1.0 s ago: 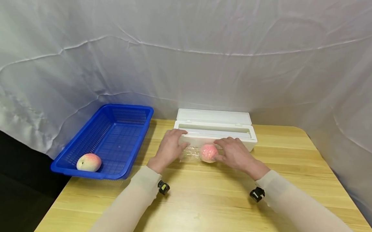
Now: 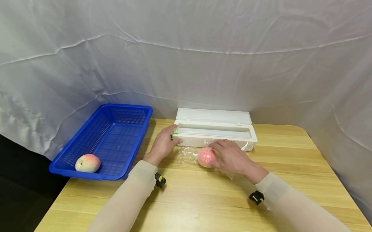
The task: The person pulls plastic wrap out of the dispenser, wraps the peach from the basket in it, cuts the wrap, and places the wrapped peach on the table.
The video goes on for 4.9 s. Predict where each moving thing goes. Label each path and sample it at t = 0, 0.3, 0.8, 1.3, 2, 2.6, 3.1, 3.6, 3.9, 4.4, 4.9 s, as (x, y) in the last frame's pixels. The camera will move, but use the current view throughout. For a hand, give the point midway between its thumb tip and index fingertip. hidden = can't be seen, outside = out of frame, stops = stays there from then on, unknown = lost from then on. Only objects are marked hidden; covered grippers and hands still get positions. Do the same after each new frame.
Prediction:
small green slide cutter: (176, 132) (176, 132) (176, 132) (176, 132) (176, 134) (183, 133) (192, 134) (199, 134) (203, 134) (206, 135) (208, 135)
right hand: (210, 155) (208, 152) (193, 137) (181, 132) (177, 133) (184, 134) (192, 134) (199, 135) (203, 135) (206, 135) (208, 136)

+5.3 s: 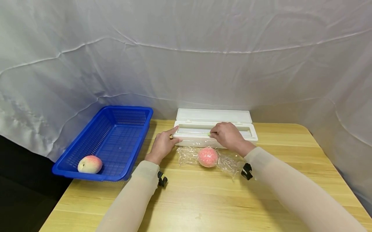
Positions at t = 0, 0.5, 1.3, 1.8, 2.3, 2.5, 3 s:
small green slide cutter: hidden (213, 135) (216, 135) (220, 135) (224, 136) (227, 136) (234, 136)

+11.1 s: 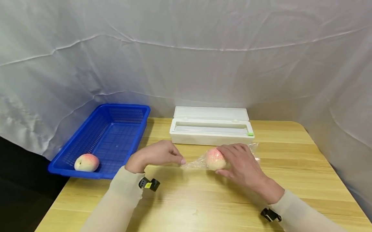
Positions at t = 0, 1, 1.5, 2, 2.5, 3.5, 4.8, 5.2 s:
pink and yellow peach: (216, 159) (202, 168) (203, 163) (204, 161) (206, 154) (213, 158) (209, 158) (210, 162)
sheet of clear plastic wrap: (213, 159) (210, 167) (210, 159) (210, 156) (208, 150) (213, 157) (216, 152) (215, 158)
left hand: (189, 161) (207, 171) (208, 164) (208, 160) (208, 153) (218, 154) (212, 158) (212, 163)
right hand: (217, 161) (225, 165) (229, 146) (229, 137) (229, 132) (215, 140) (225, 137) (215, 145)

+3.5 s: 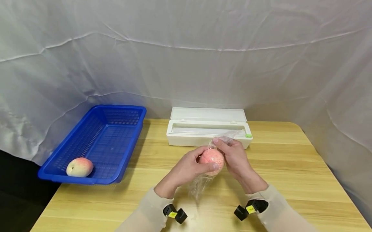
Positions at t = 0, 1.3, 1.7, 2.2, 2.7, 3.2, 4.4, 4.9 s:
pink and yellow peach: (212, 161) (208, 161) (209, 166) (207, 166) (206, 152) (206, 154) (202, 159) (203, 159)
sheet of clear plastic wrap: (212, 160) (215, 155) (214, 161) (212, 162) (208, 149) (207, 150) (202, 155) (202, 157)
left hand: (216, 156) (210, 161) (210, 166) (207, 163) (201, 147) (209, 150) (197, 139) (203, 143)
right hand: (213, 142) (223, 139) (213, 147) (206, 152) (210, 145) (209, 142) (205, 144) (213, 143)

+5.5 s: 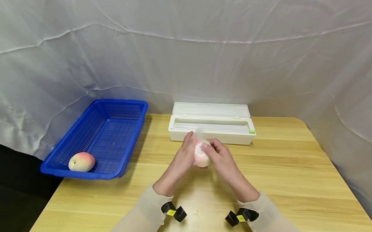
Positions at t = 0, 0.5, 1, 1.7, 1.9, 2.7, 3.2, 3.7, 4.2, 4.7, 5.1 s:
pink and yellow peach: (202, 153) (206, 152) (207, 152) (198, 150) (196, 149) (203, 151) (204, 149) (206, 140) (200, 145) (204, 149) (206, 152)
sheet of clear plastic wrap: (201, 151) (206, 150) (206, 150) (197, 147) (195, 147) (202, 146) (203, 144) (205, 134) (204, 139) (213, 142) (216, 146)
left hand: (195, 133) (199, 134) (200, 134) (192, 133) (193, 134) (193, 131) (193, 131) (196, 134) (204, 139) (207, 146) (210, 152)
right hand: (204, 144) (210, 145) (209, 142) (198, 148) (198, 151) (205, 143) (207, 141) (216, 136) (217, 138) (229, 134) (233, 129)

